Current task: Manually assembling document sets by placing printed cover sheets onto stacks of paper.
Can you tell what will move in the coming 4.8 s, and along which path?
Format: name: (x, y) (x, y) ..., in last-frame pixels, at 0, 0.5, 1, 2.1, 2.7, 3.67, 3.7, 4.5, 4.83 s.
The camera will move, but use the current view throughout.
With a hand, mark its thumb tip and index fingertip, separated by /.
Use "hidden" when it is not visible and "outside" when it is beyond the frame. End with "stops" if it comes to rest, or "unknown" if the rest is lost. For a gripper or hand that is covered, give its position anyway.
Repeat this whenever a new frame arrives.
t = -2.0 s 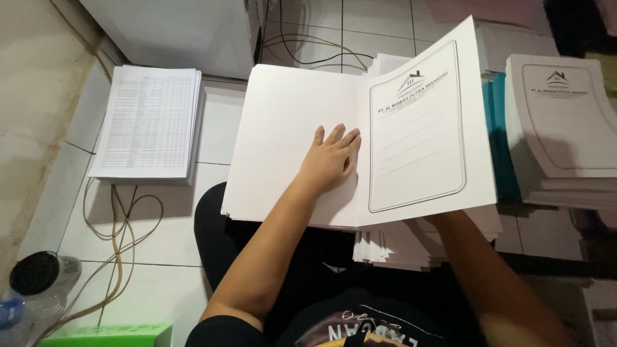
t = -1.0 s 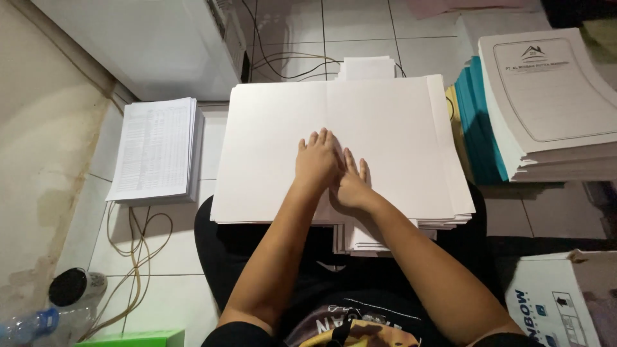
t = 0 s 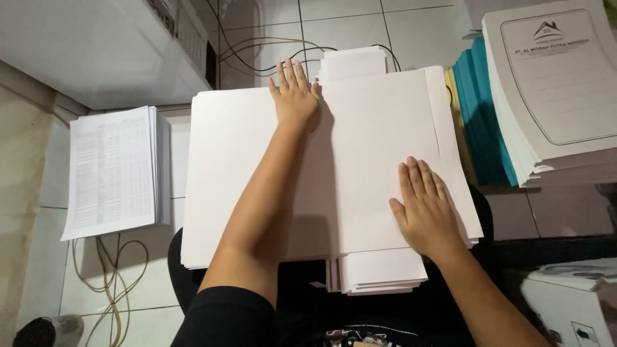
white folder with house logo: (557, 77) (557, 77) (557, 77) (506, 51) (373, 137) (385, 141) (385, 141) (352, 141) (355, 159)
left hand: (315, 84)/(296, 63) (331, 163)/(315, 135) (345, 205)/(340, 184) (338, 185)/(347, 191) (307, 173)/(301, 145) (300, 180)/(295, 200) (300, 178)/(296, 198) (275, 160)/(293, 155) (294, 172)/(290, 146)
right hand: (392, 201)/(403, 165) (394, 201)/(405, 168) (447, 170)/(444, 159) (503, 139)/(501, 132) (419, 196)/(435, 168) (448, 190)/(463, 159) (447, 190)/(462, 159) (429, 181)/(434, 153) (415, 193)/(428, 156)

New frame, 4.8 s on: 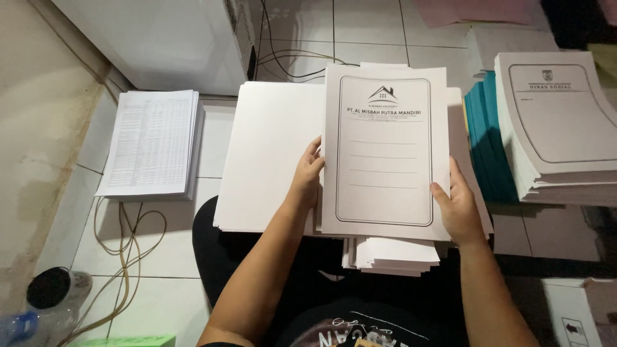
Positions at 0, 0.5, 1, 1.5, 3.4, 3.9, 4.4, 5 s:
white folder with house logo: (386, 151) (486, 122) (562, 119) stops
white folder with house logo: hidden (370, 158) (382, 153) (398, 142) (407, 148) (357, 138) (346, 161) (346, 161)
left hand: (330, 156)/(328, 135) (331, 157)/(324, 135) (338, 164)/(331, 140) (339, 162)/(330, 134) (344, 179)/(342, 147) (315, 150)/(321, 132) (296, 142)/(295, 120) (325, 130)/(328, 113)
right hand: (437, 185)/(450, 155) (561, 154)/(562, 156) (603, 108)/(607, 100) (453, 172)/(459, 152) (476, 145)/(435, 145) (340, 203)/(355, 166) (339, 196)/(341, 166) (344, 146)/(341, 121)

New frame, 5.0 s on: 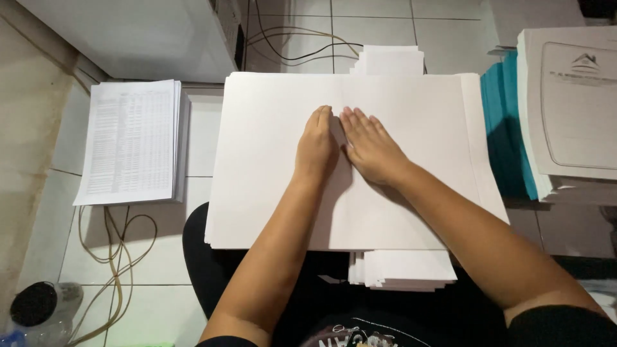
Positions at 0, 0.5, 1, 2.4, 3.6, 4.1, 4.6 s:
white folder with house logo: (577, 104) (577, 104) (577, 104) (577, 104) (404, 115) (417, 154) (417, 157)
left hand: (325, 128)/(328, 109) (327, 131)/(325, 111) (358, 194)/(354, 163) (366, 167)/(371, 144) (351, 152)/(341, 120) (341, 161)/(344, 138) (353, 177)/(348, 145)
right hand: (347, 147)/(343, 118) (344, 139)/(341, 112) (429, 178)/(449, 152) (489, 161)/(492, 145) (456, 177)/(490, 150) (466, 186)/(476, 156) (463, 188)/(472, 158)

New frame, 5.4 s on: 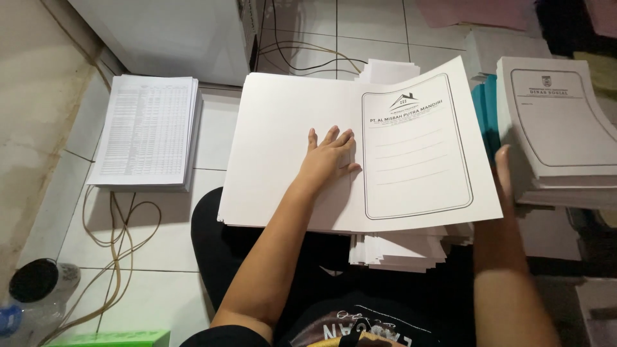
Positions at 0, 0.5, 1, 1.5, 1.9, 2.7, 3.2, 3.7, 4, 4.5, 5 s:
white folder with house logo: (419, 149) (347, 144) (354, 156) stops
white Dinas Sosial folder: (559, 116) (559, 116) (559, 116) (559, 116) (559, 116) (559, 116) (573, 117) (488, 106) (397, 169) (413, 149) (413, 159)
left hand: (357, 167)/(353, 142) (327, 130)/(328, 119) (314, 132)/(305, 112) (356, 105)/(357, 84) (360, 103)/(358, 83) (370, 181)/(374, 155) (368, 179)/(373, 153) (361, 167)/(372, 163) (348, 167)/(346, 141) (345, 174)/(343, 135) (358, 169)/(359, 145)
right hand: (500, 148)/(454, 140) (353, 183)/(355, 158) (348, 190)/(352, 162) (362, 219)/(359, 191) (414, 189)/(426, 162) (459, 182)/(464, 165) (542, 160)/(544, 163) (467, 165)/(470, 163) (355, 240)/(355, 221) (458, 184)/(465, 163) (458, 182)/(471, 157)

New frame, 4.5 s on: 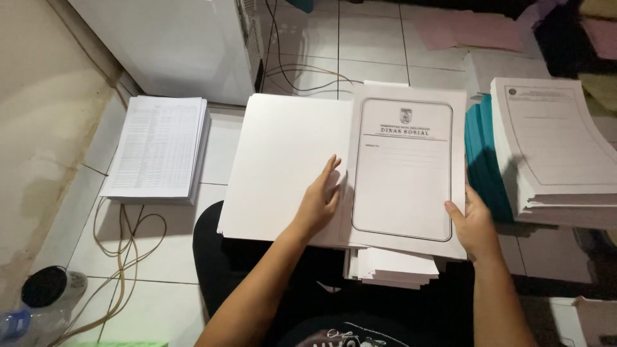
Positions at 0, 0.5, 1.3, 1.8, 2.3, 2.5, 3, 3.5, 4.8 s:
white Dinas Sosial folder: (405, 169) (405, 178) (400, 178) (402, 172) (353, 160) (347, 175) stops
left hand: (336, 191)/(334, 155) (348, 187)/(350, 164) (353, 198)/(349, 163) (352, 197)/(349, 162) (330, 190)/(335, 162) (251, 169)/(249, 142) (327, 166)/(325, 146) (324, 167)/(323, 145) (357, 169)/(342, 156)
right hand: (447, 202)/(453, 182) (446, 201)/(460, 177) (445, 202)/(458, 179) (450, 187)/(443, 170) (341, 203)/(344, 181) (341, 217)/(343, 184) (343, 215)/(343, 185) (328, 126)/(340, 108) (472, 244)/(456, 205)

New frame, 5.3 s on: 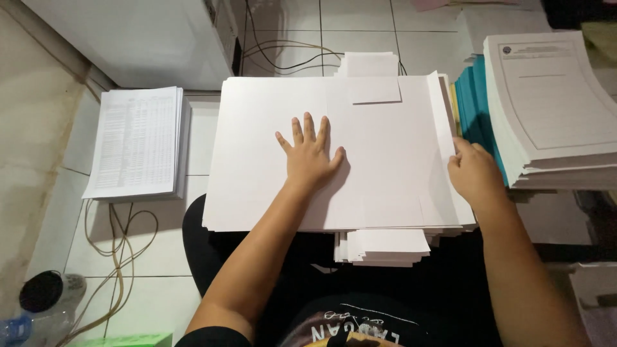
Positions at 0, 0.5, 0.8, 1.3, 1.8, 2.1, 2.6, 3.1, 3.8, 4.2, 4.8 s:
white Dinas Sosial folder: (333, 154) (331, 154) (329, 154) (333, 157) (329, 162) (318, 167) (329, 162) stops
left hand: (341, 149)/(324, 119) (338, 152)/(322, 120) (337, 151)/(323, 118) (339, 152)/(322, 119) (334, 154)/(318, 126) (332, 157)/(317, 131) (342, 150)/(329, 121) (339, 147)/(328, 118) (329, 135)/(322, 113) (328, 133)/(316, 109) (343, 177)/(339, 152)
right hand: (453, 160)/(452, 142) (450, 163)/(461, 144) (445, 160)/(455, 130) (402, 102)/(422, 80) (396, 200)/(402, 175) (426, 205)/(402, 199) (368, 244)/(373, 201) (348, 134)/(370, 113) (339, 97)/(358, 76) (384, 103)/(411, 88) (410, 187)/(431, 159)

